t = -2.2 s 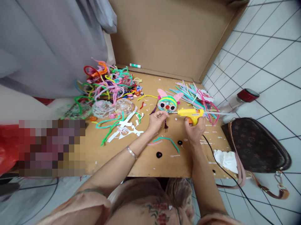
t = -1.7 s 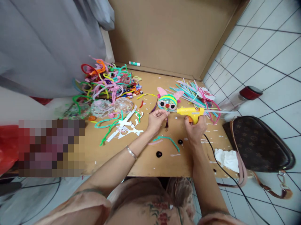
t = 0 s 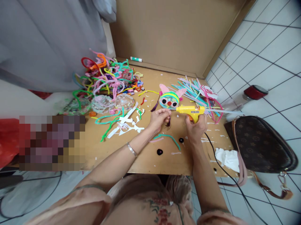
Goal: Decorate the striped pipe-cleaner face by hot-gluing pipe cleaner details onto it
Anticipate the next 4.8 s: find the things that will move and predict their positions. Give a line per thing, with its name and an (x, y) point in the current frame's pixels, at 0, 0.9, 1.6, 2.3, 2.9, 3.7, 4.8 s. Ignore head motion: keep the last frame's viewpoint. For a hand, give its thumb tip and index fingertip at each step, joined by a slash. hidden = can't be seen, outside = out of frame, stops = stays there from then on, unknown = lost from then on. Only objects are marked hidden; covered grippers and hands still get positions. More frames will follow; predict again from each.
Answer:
yellow hot glue gun: (193, 111) (192, 111) (193, 112) (192, 112) (200, 118) (201, 120) (201, 120)
dark purple tassel: (168, 122) (169, 123) (169, 122) (169, 122) (171, 124) (171, 121) (176, 108)
left hand: (173, 112)/(169, 113) (173, 112)/(170, 112) (173, 112)/(170, 112) (174, 111)/(170, 112) (176, 113)/(172, 112) (177, 113)/(170, 113) (168, 107)/(169, 99)
right hand: (189, 116)/(194, 118) (188, 116)/(194, 119) (188, 116)/(193, 119) (188, 116)/(193, 119) (194, 118)/(198, 122) (174, 111)/(174, 113) (175, 98)/(177, 101)

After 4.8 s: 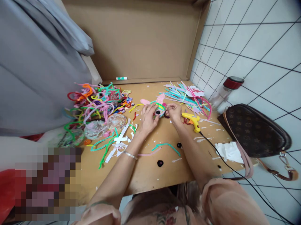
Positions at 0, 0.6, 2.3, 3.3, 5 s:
right hand: (164, 105)/(167, 107) (163, 105)/(164, 106) (173, 108)/(173, 105) (166, 112)/(165, 110) (172, 110)/(173, 108)

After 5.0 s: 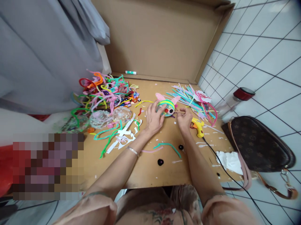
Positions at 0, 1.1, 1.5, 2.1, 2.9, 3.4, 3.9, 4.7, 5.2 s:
dark purple tassel: (175, 115) (174, 115) (174, 115) (178, 105) (176, 110) stops
left hand: (162, 115)/(164, 106) (162, 117)/(165, 108) (162, 117)/(164, 108) (161, 117)/(164, 109) (162, 118)/(166, 109) (162, 118)/(166, 109) (153, 111)/(152, 111) (159, 121)/(159, 124) (159, 119)/(159, 116)
right hand: (178, 112)/(179, 110) (198, 129)/(200, 126) (172, 115)/(172, 114) (178, 111)/(179, 102) (171, 119)/(171, 110) (171, 118)/(172, 109) (173, 118)/(172, 109) (163, 120)/(156, 116) (166, 119)/(163, 117)

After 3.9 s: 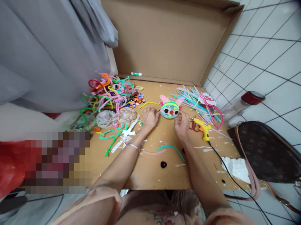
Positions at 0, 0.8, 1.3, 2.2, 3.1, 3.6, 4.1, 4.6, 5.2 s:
yellow hot glue gun: (204, 126) (204, 126) (204, 126) (204, 126) (204, 120) (191, 122) (189, 123) stops
left hand: (157, 112)/(156, 112) (163, 123)/(163, 126) (163, 120)/(163, 117) (169, 121)/(165, 122) (168, 118)/(164, 123) (168, 121)/(166, 123) stops
right hand: (177, 120)/(177, 111) (167, 122)/(160, 118) (171, 121)/(167, 119) (199, 119)/(204, 118) (196, 121)/(202, 122) (187, 125)/(194, 119) (186, 126)/(193, 120) (188, 126)/(193, 121) (187, 126)/(191, 122)

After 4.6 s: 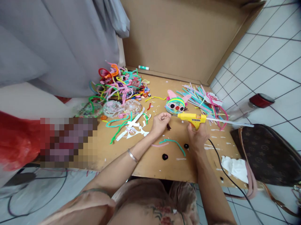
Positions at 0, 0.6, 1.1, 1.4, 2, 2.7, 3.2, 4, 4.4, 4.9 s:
yellow hot glue gun: (194, 119) (193, 119) (194, 119) (194, 119) (194, 119) (193, 119) (195, 118) (195, 119) (205, 118) (203, 124)
right hand: (191, 123)/(196, 119) (190, 124)/(195, 120) (191, 124)/(196, 119) (191, 124)/(196, 119) (191, 124)/(196, 119) (192, 124)/(195, 120) (192, 124)/(196, 119) (191, 124)/(196, 119) (196, 121)/(202, 123) (198, 125)/(203, 127)

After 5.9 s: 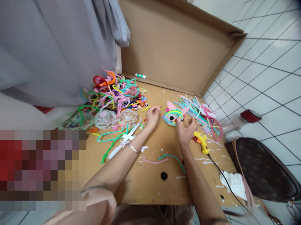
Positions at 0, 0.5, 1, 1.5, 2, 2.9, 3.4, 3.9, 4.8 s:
dark purple tassel: (159, 113) (160, 114) (160, 114) (161, 116) (161, 116) (162, 117) (162, 118) stops
left hand: (159, 109)/(159, 110) (160, 109)/(159, 111) (160, 111)/(160, 112) (161, 113)/(162, 112) (161, 111)/(160, 113) (162, 113)/(161, 113) (163, 114)/(162, 114) stops

